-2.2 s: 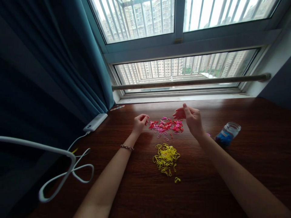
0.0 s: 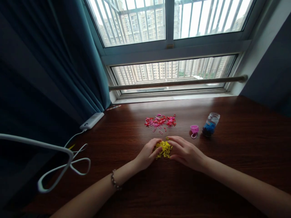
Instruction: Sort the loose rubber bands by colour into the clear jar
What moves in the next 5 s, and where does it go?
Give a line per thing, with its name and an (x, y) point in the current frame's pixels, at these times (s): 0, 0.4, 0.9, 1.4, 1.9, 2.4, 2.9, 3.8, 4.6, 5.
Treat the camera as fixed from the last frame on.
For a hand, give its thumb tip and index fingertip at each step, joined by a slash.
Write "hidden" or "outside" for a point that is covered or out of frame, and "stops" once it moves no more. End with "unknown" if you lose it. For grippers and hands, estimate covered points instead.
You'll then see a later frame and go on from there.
clear plastic jar: (211, 125) (211, 124) (182, 137) (178, 143) (179, 147) (181, 144) stops
left hand: (162, 147)/(164, 140) (166, 158)/(169, 141) (159, 160)/(162, 144) (160, 149)/(160, 148) (158, 141)/(159, 141) (159, 152)/(161, 147) (163, 150)/(164, 149) (160, 143)/(160, 144) (160, 146)/(158, 142) (159, 144)/(158, 145)
right hand: (172, 157)/(167, 143) (202, 128)/(217, 118) (183, 143)/(183, 131) (182, 149)/(179, 136) (183, 152)/(178, 141) (186, 149)/(181, 139) stops

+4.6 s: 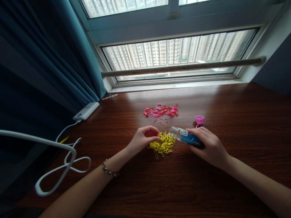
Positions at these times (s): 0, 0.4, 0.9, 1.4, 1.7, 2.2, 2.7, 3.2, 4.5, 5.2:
clear plastic jar: (186, 136) (186, 136) (186, 135) (186, 135) (185, 138) (184, 138) (185, 141) (184, 142) (175, 138) (144, 131)
bunch of yellow rubber bands: (163, 144) (163, 144) (163, 144) (165, 144) (165, 144) (167, 144) (167, 146) (168, 147) (166, 149) (161, 145)
left hand: (161, 140)/(159, 135) (160, 137)/(159, 138) (154, 125)/(153, 117) (161, 152)/(164, 138) (158, 143)/(162, 141) (168, 139)/(170, 135) (170, 138)/(167, 137) (169, 138)/(166, 136) (178, 144)/(177, 128) (148, 136)/(147, 126)
right hand: (190, 143)/(187, 131) (190, 143)/(187, 131) (191, 141)/(188, 130) (191, 142)/(188, 131) (190, 145)/(185, 133) (189, 145)/(185, 134) (188, 147)/(183, 136) (188, 149)/(183, 137) (179, 151)/(177, 134) (163, 149)/(159, 147)

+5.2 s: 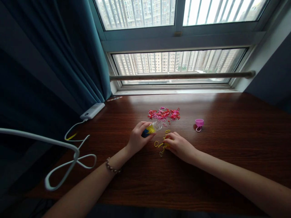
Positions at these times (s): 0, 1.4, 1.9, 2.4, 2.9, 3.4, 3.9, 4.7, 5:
clear plastic jar: (151, 129) (156, 135) (155, 133) (155, 133) (155, 133) (155, 133) (156, 134) (154, 132) (148, 129)
bunch of yellow rubber bands: (165, 143) (168, 127) (165, 126) (163, 129) (162, 130) (162, 131) (162, 131) (162, 130) (167, 145)
left hand: (154, 133)/(153, 125) (158, 139)/(156, 130) (157, 138)/(154, 129) (157, 137)/(154, 128) (157, 137)/(154, 128) (158, 138)/(156, 129) (157, 138)/(156, 129) (157, 138)/(155, 127) (153, 134)/(147, 124)
right hand: (167, 147)/(163, 144) (171, 119)/(171, 121) (168, 118)/(168, 120) (166, 120)/(165, 117) (163, 125)/(164, 117) (164, 123)/(162, 119) (168, 118)/(166, 115) (171, 115)/(163, 117) (171, 118)/(166, 119)

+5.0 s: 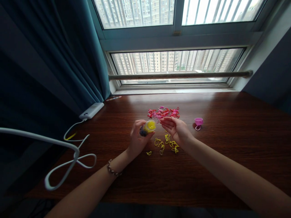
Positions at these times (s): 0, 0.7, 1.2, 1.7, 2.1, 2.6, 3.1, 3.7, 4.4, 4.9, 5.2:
clear plastic jar: (148, 128) (142, 125) (149, 127) (150, 128) (152, 129) (152, 130) (153, 130) (156, 133) (157, 136) stops
bunch of yellow rubber bands: (167, 144) (176, 145) (171, 148) (174, 138) (179, 144) (180, 147) (177, 144) (173, 141) (169, 131) (165, 132) (165, 133)
left hand: (153, 132)/(147, 123) (145, 128)/(139, 120) (152, 132)/(149, 122) (153, 132)/(150, 122) (155, 134)/(153, 123) (154, 134)/(153, 124) (155, 135)/(154, 124) (156, 137)/(157, 127) (159, 141)/(159, 129) stops
right hand: (171, 117)/(166, 118) (147, 160)/(147, 151) (174, 144)/(169, 146) (170, 151)/(162, 148) (181, 139)/(174, 136) (185, 144)/(179, 140) (177, 152)/(171, 138) (173, 142)/(171, 142) (168, 134)/(167, 131) stops

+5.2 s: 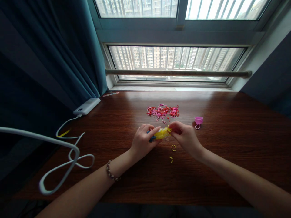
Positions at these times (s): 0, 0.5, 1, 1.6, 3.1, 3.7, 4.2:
clear plastic jar: (159, 134) (159, 133) (159, 132) (155, 130) (150, 126) (147, 124) (147, 125)
bunch of yellow rubber bands: (167, 131) (167, 130) (165, 131) (157, 129) (151, 125) (148, 122) (148, 123)
left hand: (160, 139)/(160, 128) (160, 138)/(159, 127) (160, 139)/(160, 126) (159, 137)/(158, 126) (154, 132)/(148, 122) (151, 129)/(146, 120) (152, 129)/(147, 121)
right hand: (171, 132)/(169, 131) (171, 130)/(169, 129) (169, 129)/(172, 119) (166, 129)/(165, 124) (174, 159)/(172, 162) (153, 157)/(149, 158) (163, 167)/(158, 165)

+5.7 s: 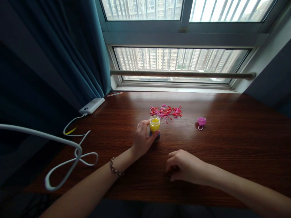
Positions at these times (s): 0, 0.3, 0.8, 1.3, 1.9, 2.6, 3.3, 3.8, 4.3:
clear plastic jar: (155, 127) (156, 127) (159, 133) (157, 131) (200, 119) (220, 114) stops
bunch of yellow rubber bands: (155, 125) (157, 126) (160, 135) (158, 131) (201, 117) (221, 112) stops
left hand: (157, 131)/(153, 124) (159, 132)/(155, 123) (162, 139)/(163, 128) (162, 136)/(158, 125) (188, 138)/(182, 118) (176, 132)/(167, 136) (176, 134)/(167, 138) (175, 134)/(167, 139) (161, 119)/(158, 121)
right hand: (171, 182)/(170, 176) (168, 150)/(169, 152) (162, 131)/(165, 122) (163, 127)/(161, 119) (194, 128)/(196, 118) (215, 118)/(223, 113) unknown

